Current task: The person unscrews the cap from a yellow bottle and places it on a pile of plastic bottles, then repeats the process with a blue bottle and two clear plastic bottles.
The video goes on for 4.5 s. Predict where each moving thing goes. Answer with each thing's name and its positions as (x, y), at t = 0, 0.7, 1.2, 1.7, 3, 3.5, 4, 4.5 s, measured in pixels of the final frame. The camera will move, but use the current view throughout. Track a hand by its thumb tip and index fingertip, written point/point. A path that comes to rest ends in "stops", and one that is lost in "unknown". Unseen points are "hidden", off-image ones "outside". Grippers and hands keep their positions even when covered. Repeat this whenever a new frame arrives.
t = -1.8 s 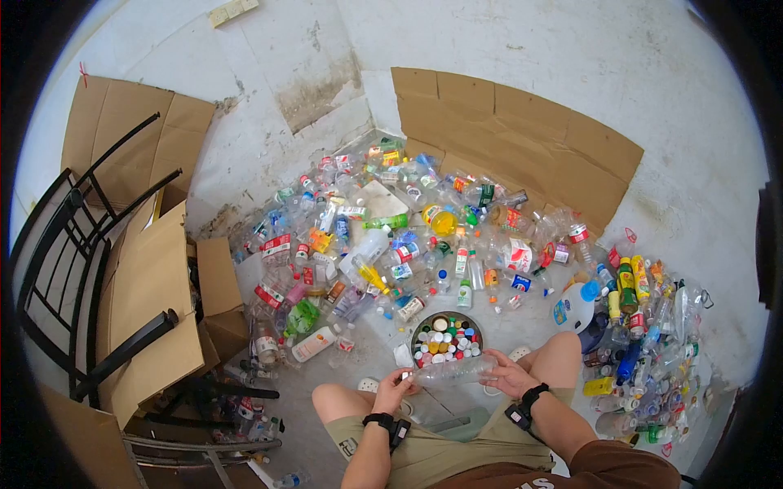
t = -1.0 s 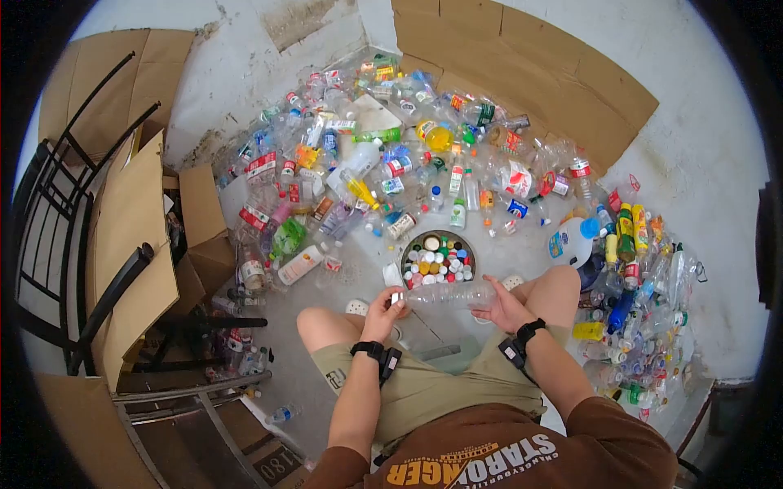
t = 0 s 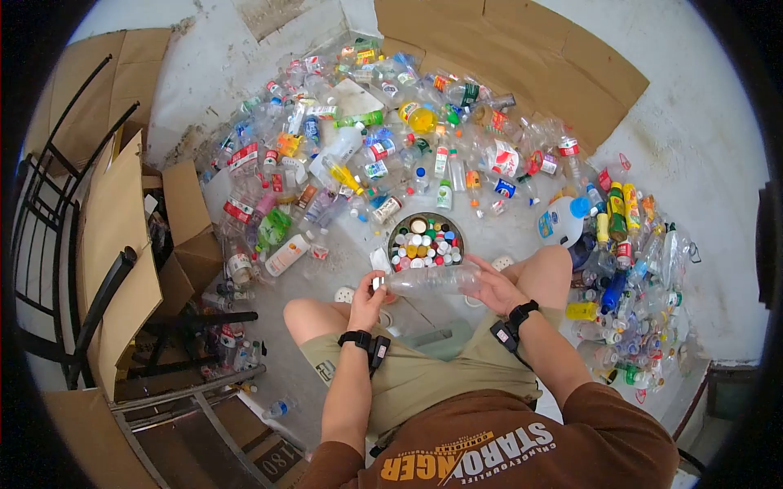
clear unlabeled plastic bottle: (433, 281) (427, 283) (429, 278) (447, 283) (449, 299) (467, 300) (520, 263) (458, 274)
white bottle cap: (377, 284) (373, 282) (372, 282) (367, 291) (362, 302) (379, 300) (414, 265) hidden
left hand: (386, 287)/(383, 273) (385, 288)/(381, 270) (383, 286)/(380, 268) (375, 300)/(378, 282) (376, 313)/(372, 291) (384, 306)/(384, 291) (413, 269)/(418, 256) (466, 313)/(465, 268)
right hand: (478, 269)/(466, 259) (471, 281)/(460, 273) (473, 276)/(465, 262) (500, 302)/(501, 259) (506, 304)/(496, 269) (506, 319)/(504, 279) (563, 296)/(557, 269) (518, 302)/(496, 282)

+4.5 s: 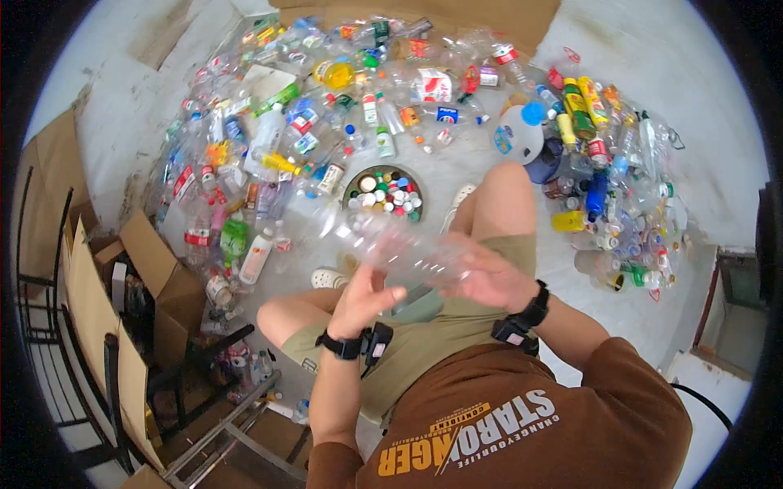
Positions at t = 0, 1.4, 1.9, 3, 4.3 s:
clear unlabeled plastic bottle: (389, 244) (653, 187) (634, 128) (617, 110) hidden
left hand: (405, 291)/(396, 234) (367, 277)/(352, 249) (365, 272)/(352, 249) (404, 244)/(384, 231) (368, 398)/(367, 399)
right hand: (468, 258)/(439, 238) (655, 222)/(654, 224) (633, 148)/(641, 156) (619, 131)/(626, 134) (425, 189)/(423, 192)

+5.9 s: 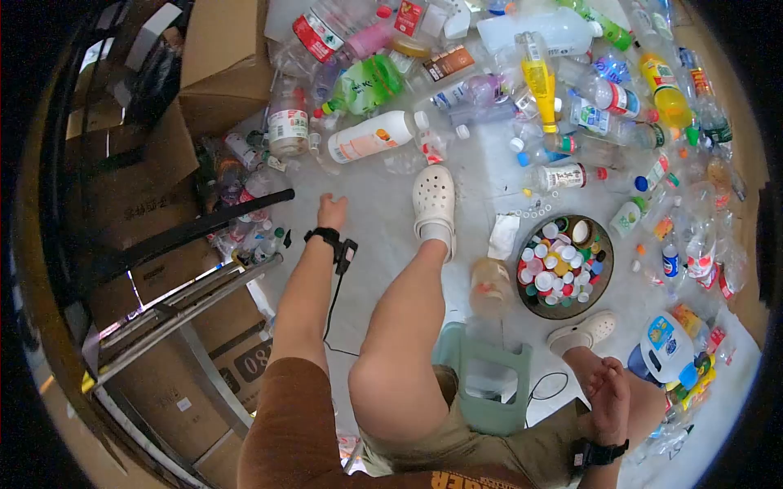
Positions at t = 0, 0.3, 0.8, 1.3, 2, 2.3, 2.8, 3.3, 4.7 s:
crumpled clear bottle with red and white label: (318, 150) (318, 151) (333, 188) (333, 198) outside outside (586, 486) (588, 484) (591, 475)
white bottle cap: hidden hidden hidden hidden (641, 454) (645, 450) (633, 436) (638, 434) (655, 433)
left hand: (343, 199)/(331, 197) (332, 173)/(326, 178) (330, 204)/(335, 210) (343, 209)/(341, 214) outside/(544, 485) (558, 483)/(576, 457) (558, 471)/(573, 437) (562, 467)/(575, 435) (556, 462)/(549, 452)
right hand: (611, 370)/(608, 362) (612, 363)/(606, 354) (610, 369)/(605, 361) (612, 367)/(604, 356) outside/(617, 422) (596, 484)/(612, 439) (578, 480)/(603, 451) (584, 480)/(609, 443) (607, 450)/(626, 423)

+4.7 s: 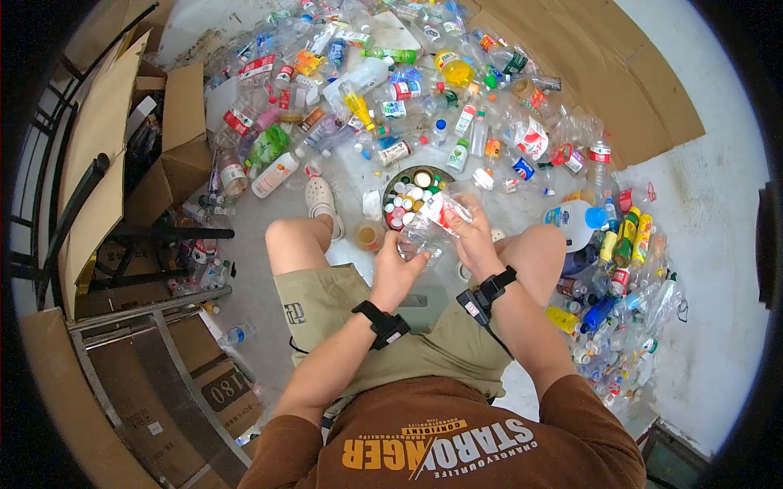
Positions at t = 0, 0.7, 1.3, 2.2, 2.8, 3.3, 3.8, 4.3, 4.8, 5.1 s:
crumpled clear bottle with red and white label: (439, 220) (447, 217) (425, 238) (425, 243) (413, 247) (406, 224) (421, 224) (419, 215) (420, 232) (430, 254)
white bottle cap: (483, 178) (439, 179) (397, 216) (398, 221) (383, 211) (353, 224) (375, 219) (365, 201) (373, 239) (387, 270)
left hand: (427, 255)/(408, 244) (414, 238)/(406, 204) (399, 227)/(398, 202) (399, 230)/(397, 209) (398, 219)/(379, 206) (374, 226)/(350, 213) (385, 216)/(363, 212) (377, 191)/(362, 200) (388, 239)/(365, 230) (408, 277)/(386, 251)
right hand: (449, 211)/(453, 194) (437, 237)/(437, 199) (427, 262)/(410, 220) (422, 260)/(404, 229) (424, 239)/(397, 231) (445, 215)/(417, 235) (453, 221)/(437, 241) (460, 222)/(445, 225) (460, 214)/(428, 230) (453, 220)/(425, 238)

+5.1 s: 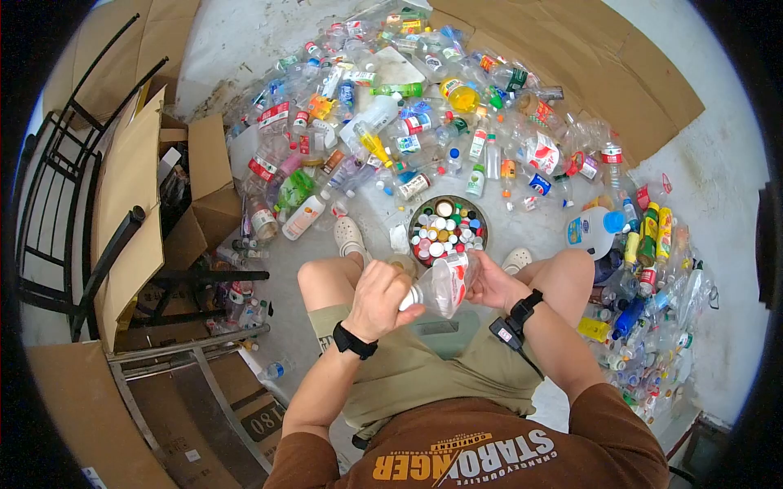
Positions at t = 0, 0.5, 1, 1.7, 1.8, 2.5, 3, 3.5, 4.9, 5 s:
crumpled clear bottle with red and white label: (449, 281) (427, 270) (420, 269) (423, 257) (423, 259) (425, 273) (427, 277) (415, 256) (441, 244) (441, 253)
white bottle cap: (407, 300) (384, 280) (363, 263) (363, 259) (361, 257) (370, 270) (372, 265) hidden hidden hidden
left hand: (427, 305)/(406, 283) (374, 255)/(366, 267) (380, 262)/(368, 258) (380, 259)/(368, 248) (379, 257)/(367, 248) (383, 273)/(379, 259) (384, 262)/(379, 257) (346, 237)/(363, 243) (395, 275)/(378, 245) (361, 269)/(355, 248)
right hand: (470, 247)/(447, 266) (473, 265)/(467, 234) (474, 246)/(453, 240) (467, 275)/(450, 247) (465, 278)/(449, 242) (471, 256)/(457, 246) (469, 261)/(449, 255) (465, 270)/(459, 241) (477, 265)/(477, 241) (473, 271)/(475, 248)

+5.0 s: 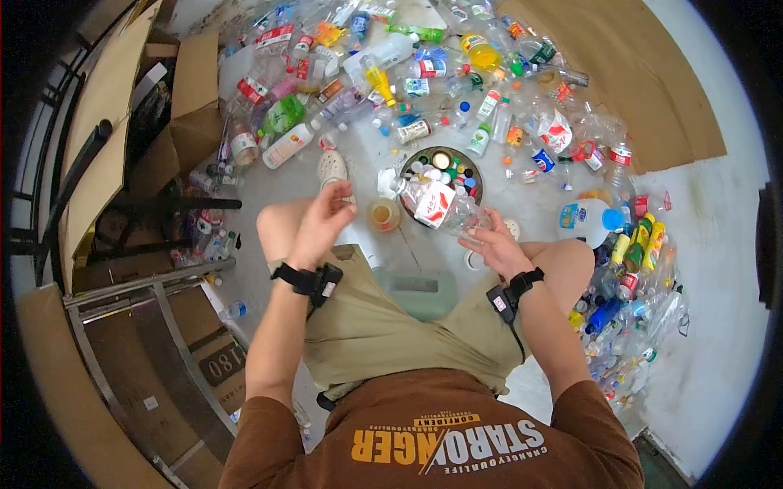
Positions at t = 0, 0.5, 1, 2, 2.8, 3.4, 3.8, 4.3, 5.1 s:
crumpled clear bottle with red and white label: (440, 207) (417, 218) (407, 213) (374, 211) (375, 208) (379, 209) (380, 208) (381, 207) (392, 194)
left hand: (353, 209)/(348, 184) (328, 203)/(332, 192) (329, 204)/(333, 190) (330, 205)/(333, 193) (333, 204)/(336, 193) (333, 203)/(336, 193) (333, 204)/(336, 194) (333, 206)/(336, 194) (357, 212)/(387, 173)
right hand: (473, 233)/(478, 209) (441, 232)/(448, 214) (426, 230)/(435, 207) (391, 226)/(377, 213) (391, 228)/(379, 217) (398, 224)/(386, 214) (401, 225)/(387, 213) (404, 224)/(389, 210) (441, 221)/(419, 213)

